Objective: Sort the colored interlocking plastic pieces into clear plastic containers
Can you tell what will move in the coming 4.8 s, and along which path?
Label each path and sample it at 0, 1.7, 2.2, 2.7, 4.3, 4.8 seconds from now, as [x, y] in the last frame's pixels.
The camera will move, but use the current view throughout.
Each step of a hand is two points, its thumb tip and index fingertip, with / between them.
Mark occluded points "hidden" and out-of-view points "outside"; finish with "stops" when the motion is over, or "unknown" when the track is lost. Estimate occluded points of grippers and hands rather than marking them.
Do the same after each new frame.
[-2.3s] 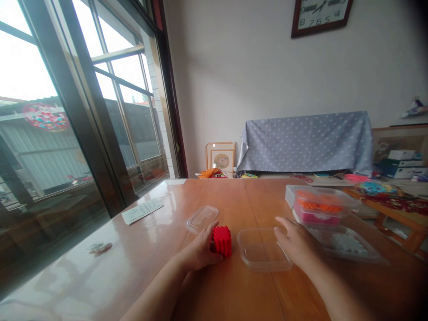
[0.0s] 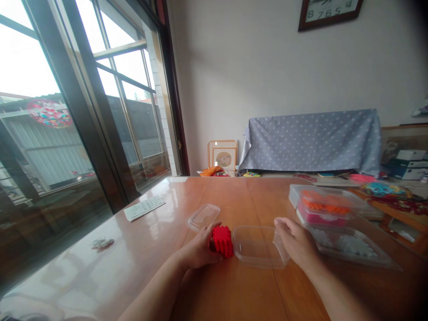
stack of red interlocking pieces: [223, 242] [270, 266] stops
red interlocking piece: hidden hidden [252, 230] [275, 246] [273, 251] [273, 251]
red interlocking piece: hidden hidden hidden [224, 230] [228, 228] [259, 243]
right hand: [277, 223]/[275, 222] [288, 216]/[281, 220] [289, 214]/[282, 221] [295, 212]/[289, 221] [291, 214]/[284, 219] [292, 213]/[285, 218]

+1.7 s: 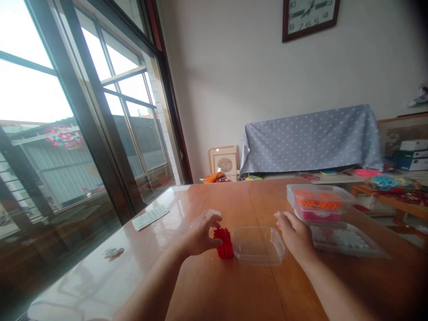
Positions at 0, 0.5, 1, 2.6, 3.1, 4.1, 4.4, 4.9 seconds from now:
red interlocking piece: hidden [246, 229] [270, 244] [269, 248] stops
red interlocking piece: hidden hidden [222, 232] [224, 229] [254, 242] [256, 250] [250, 249] [250, 249]
red interlocking piece: hidden hidden hidden hidden hidden [223, 232] [228, 232] [237, 232]

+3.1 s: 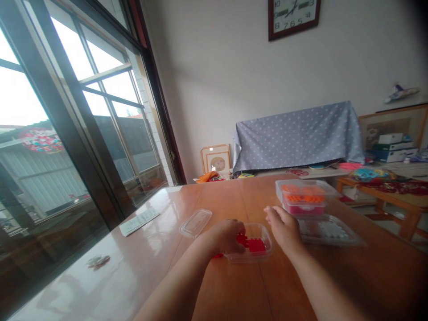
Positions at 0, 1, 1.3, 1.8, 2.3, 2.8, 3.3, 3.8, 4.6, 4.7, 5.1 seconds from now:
red interlocking piece: [241, 240] [242, 248] [237, 248] stops
red interlocking piece: hidden [210, 232] [216, 232] [225, 231] [234, 231] [256, 240] [257, 244] stops
left hand: [243, 253]/[245, 238] [239, 249]/[244, 253] [223, 233]/[229, 230] unknown

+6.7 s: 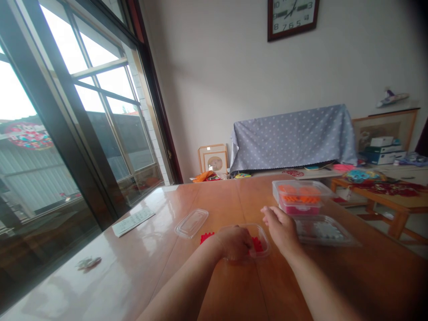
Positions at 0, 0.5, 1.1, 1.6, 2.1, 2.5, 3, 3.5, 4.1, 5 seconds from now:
left hand: [249, 257]/[254, 259] [244, 248]/[252, 249] [244, 246]/[252, 243] [215, 219]/[217, 218] [197, 216]/[198, 215] [199, 218]/[201, 218] [199, 219]/[201, 219] [198, 219]/[200, 220] [199, 219]/[201, 222] [192, 215]/[196, 221]
right hand: [266, 208]/[262, 214] [265, 208]/[262, 214] [266, 208]/[262, 214] [254, 216]/[252, 223] [243, 227]/[237, 224] [225, 240]/[224, 236] [221, 236]/[221, 234] [220, 238]/[227, 251] [243, 219]/[243, 221] [206, 249]/[201, 238]

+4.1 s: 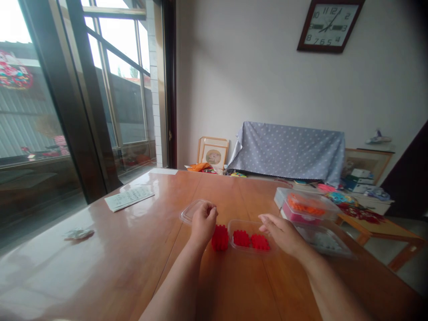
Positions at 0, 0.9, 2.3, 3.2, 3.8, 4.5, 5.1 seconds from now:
red interlocking piece: [220, 230] [219, 230] [259, 236] [258, 235] hidden hidden hidden
red interlocking piece: hidden hidden [219, 232] [219, 232] [219, 232] [220, 229] [242, 232]
right hand: [263, 218]/[258, 219] [222, 240]/[216, 228] [266, 244]/[261, 240] [261, 230]/[256, 232] [235, 239]/[229, 226] [227, 236]/[220, 225] [250, 239]/[245, 233]

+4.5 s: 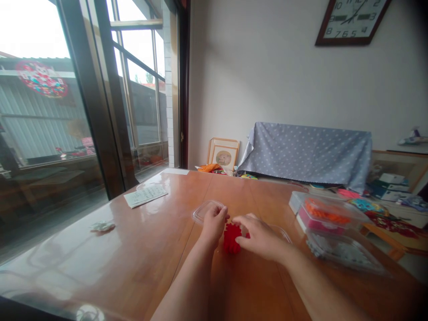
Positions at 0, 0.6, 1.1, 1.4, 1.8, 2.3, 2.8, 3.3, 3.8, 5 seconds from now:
red interlocking piece: [233, 230] [256, 235] stops
red interlocking piece: hidden [232, 236] [232, 236] [232, 236] [232, 236] [232, 236] [232, 236] [232, 234] [229, 231] [279, 235]
left hand: [229, 207]/[227, 214] [229, 207]/[227, 214] [229, 207]/[227, 215] [229, 207]/[227, 215] [229, 207]/[227, 215] [231, 209]/[230, 215] [235, 213]/[232, 217] [234, 241]/[239, 224] [229, 240]/[234, 226] [281, 242]/[281, 232]
right hand: [241, 238]/[233, 227] [265, 243]/[259, 236] [264, 240]/[258, 235] [259, 235]/[254, 236] [259, 232]/[254, 233] [276, 223]/[272, 220] [287, 218]/[283, 218] [294, 216]/[286, 219] [295, 216]/[287, 220] [303, 213]/[295, 218]

